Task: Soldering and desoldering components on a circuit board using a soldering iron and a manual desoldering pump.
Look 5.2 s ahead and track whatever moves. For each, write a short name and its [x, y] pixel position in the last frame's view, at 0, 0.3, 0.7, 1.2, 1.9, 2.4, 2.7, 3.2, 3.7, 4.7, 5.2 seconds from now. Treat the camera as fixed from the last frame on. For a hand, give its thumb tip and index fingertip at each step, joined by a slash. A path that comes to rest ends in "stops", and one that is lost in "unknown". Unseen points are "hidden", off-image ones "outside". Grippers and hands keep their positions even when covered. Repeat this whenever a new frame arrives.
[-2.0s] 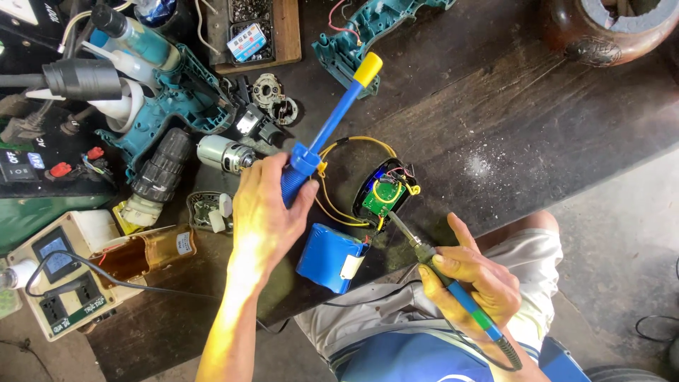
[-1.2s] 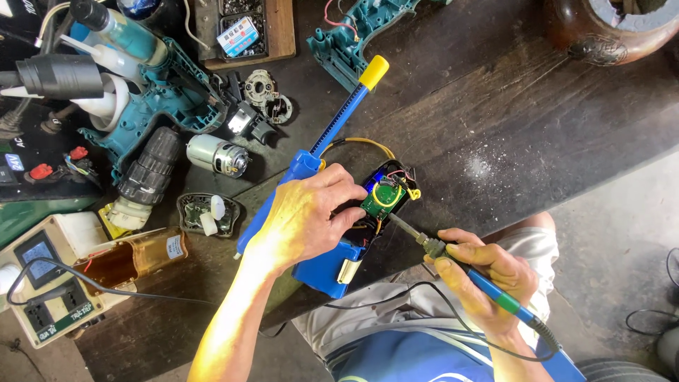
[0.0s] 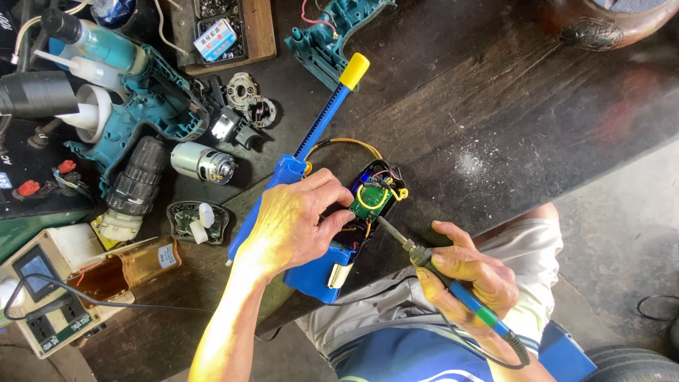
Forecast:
blue battery pack: [320, 271] [320, 271] [320, 271] [320, 271] [331, 292] [326, 283] [323, 278] [319, 269] stops
left hand: [350, 214]/[344, 209] [350, 212]/[344, 208] [348, 212]/[344, 209] [350, 216]/[348, 207] [377, 237]/[352, 200] [376, 231]/[355, 207] [377, 232]/[355, 201] [354, 218]/[367, 179] [342, 210]/[377, 178] [343, 207]/[369, 180] [341, 210]/[372, 176]
right hand: [423, 271]/[437, 265] [412, 275]/[430, 270] [410, 275]/[427, 272] [411, 273]/[430, 273] [413, 274]/[432, 275] [411, 277]/[430, 273] [412, 277]/[431, 272] stops

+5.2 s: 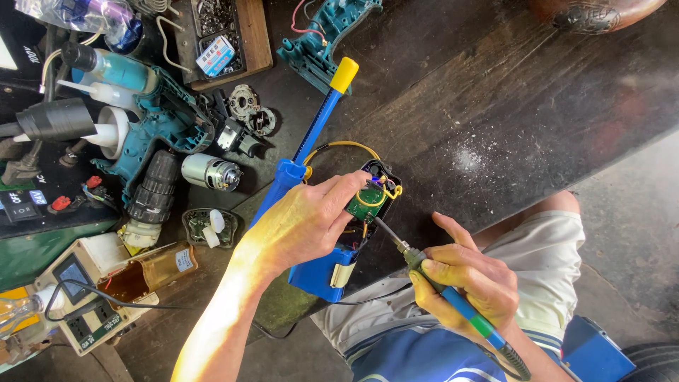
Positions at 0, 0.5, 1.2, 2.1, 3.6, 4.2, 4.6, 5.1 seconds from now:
blue-handled soldering iron: [440, 284] [448, 281] [461, 279] [495, 277] [462, 229] [446, 220] [495, 235] [501, 272]
green circuit board in black housing with yellow wires: [368, 201] [371, 198] [365, 200] [366, 201] [390, 194] [390, 196] [383, 200] [383, 199]
blue battery pack: [323, 272] [323, 272] [323, 272] [323, 272] [323, 272] [323, 272] [323, 272] [343, 251]
left hand: [339, 211]/[366, 177] [344, 212]/[371, 172] [339, 215]/[365, 179] [344, 218]/[362, 181] [351, 219]/[339, 180] [354, 218]/[369, 180] [362, 220]/[380, 176] [393, 228]/[368, 197]
right hand: [412, 277]/[429, 270] [417, 272]/[434, 265] [427, 263]/[439, 258] [464, 266]/[477, 260] [450, 237]/[460, 211] [422, 227]/[446, 200] [458, 259]/[492, 225] [494, 283]/[488, 268]

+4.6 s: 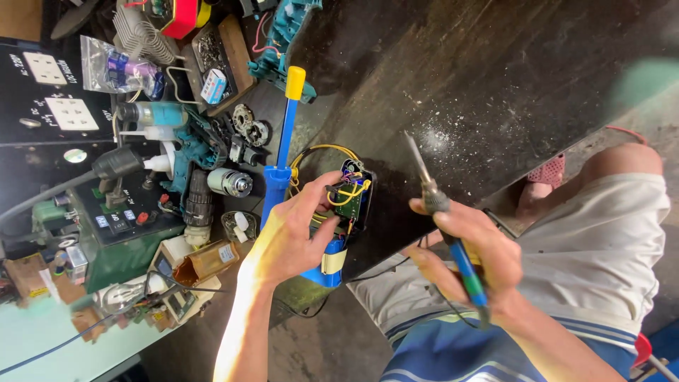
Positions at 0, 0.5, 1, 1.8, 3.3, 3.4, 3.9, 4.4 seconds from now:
blue-handled soldering iron: [446, 227] [454, 265] [451, 273] [434, 272] [420, 270] [420, 270] [415, 272] [411, 273]
blue battery pack: [326, 262] [336, 245] [338, 240] [316, 260] stops
left hand: [333, 218]/[340, 176] [365, 222]/[332, 197] [361, 220]/[333, 203] [321, 205]/[342, 171] [330, 207]/[342, 175] stops
right hand: [411, 253]/[437, 217] [447, 276]/[439, 261] [434, 277]/[446, 264] [408, 276]/[420, 265] [398, 271]/[406, 260] [399, 271]/[404, 260] [395, 275]/[398, 262] [393, 275]/[395, 264]

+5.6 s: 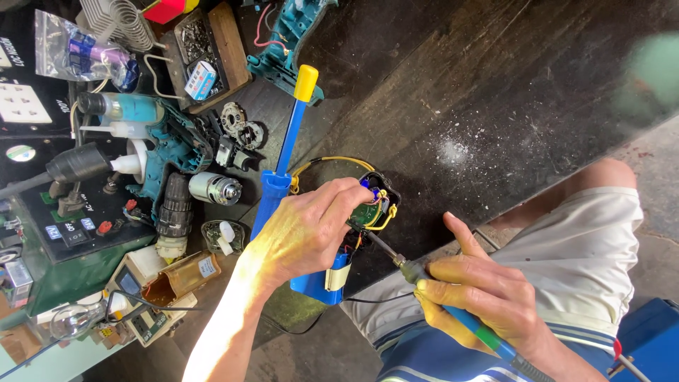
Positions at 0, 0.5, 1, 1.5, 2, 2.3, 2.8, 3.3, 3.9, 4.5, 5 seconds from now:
blue-handled soldering iron: [439, 297] [441, 298] [444, 299] [443, 298] [441, 299] [445, 303] [447, 306] [444, 306] [433, 309] [425, 312] [427, 310]
left hand: [333, 217]/[368, 197] [340, 225]/[360, 198] [335, 226]/[360, 198] [337, 225]/[362, 196] [335, 223]/[375, 203] [332, 229]/[386, 230] [343, 226]/[378, 225] [343, 219]/[376, 225] [350, 216]/[376, 224] [350, 218]/[377, 226] [355, 215]/[375, 226]
right hand: [420, 297]/[424, 289] [421, 297]/[427, 290] [423, 296]/[428, 290] [425, 297]/[428, 289] [424, 300]/[427, 292] [424, 301]/[427, 294] [423, 298]/[425, 295] [421, 300]/[423, 294] [414, 298]/[416, 297] [408, 300]/[413, 299] [407, 302]/[414, 299]

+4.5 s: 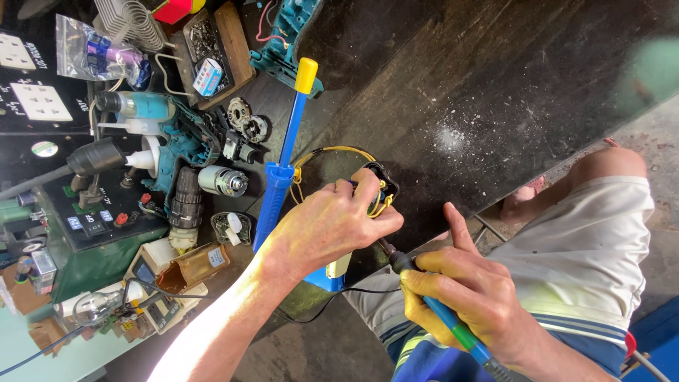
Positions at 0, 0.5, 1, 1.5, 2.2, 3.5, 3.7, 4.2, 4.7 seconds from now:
blue-handled soldering iron: [422, 293] [424, 291] [522, 306] [554, 265] [444, 225] [406, 211] [405, 209] [400, 210] [404, 205]
green circuit board in black housing with yellow wires: [373, 196] [375, 196] [375, 195] [345, 191] [342, 193] [361, 186] stops
left hand: [352, 206]/[378, 213] [356, 203]/[375, 212] [345, 204]/[372, 210] [330, 213]/[345, 197] [330, 209]/[339, 195] [346, 207]/[338, 178] [349, 210]/[339, 175] [352, 210]/[347, 179] [354, 211]/[353, 174]
right hand: [405, 282]/[411, 281] [405, 284]/[411, 280] [500, 309]/[505, 295] [515, 278]/[538, 265] [407, 249]/[436, 217] [389, 220]/[400, 191] stops

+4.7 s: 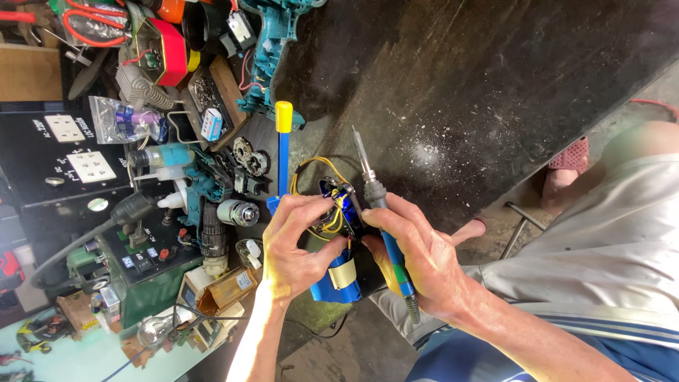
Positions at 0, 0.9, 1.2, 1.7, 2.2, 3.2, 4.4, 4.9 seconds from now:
blue desoldering pump with yellow cap: [280, 203] [280, 203] [280, 203] [280, 203] [280, 203] [280, 203] [280, 203] [275, 272]
blue-handled soldering iron: [385, 224] [438, 234] [428, 241] [374, 235] [372, 230] [388, 209] [465, 266] [473, 256]
green circuit board in black housing with yellow wires: [339, 210] [343, 218] [339, 236] [335, 240] [336, 239] [345, 232] [350, 230] [350, 230]
blue battery pack: [336, 277] [341, 280] [338, 281] [343, 274] [341, 272] [337, 272] [318, 280] [318, 280]
left hand: [342, 233]/[331, 201] [361, 292]/[327, 254] [346, 301]/[333, 265] [374, 263]/[324, 242] [368, 257]/[328, 238] [361, 264]/[327, 239] [259, 280]/[240, 270] [287, 308]/[279, 297]
right hand: [375, 239]/[373, 211] [415, 244]/[425, 233] [400, 252]/[412, 239] [362, 247]/[351, 232] [351, 238]/[344, 221] [358, 208]/[366, 193] [482, 277]/[465, 250] [493, 270]/[469, 251]

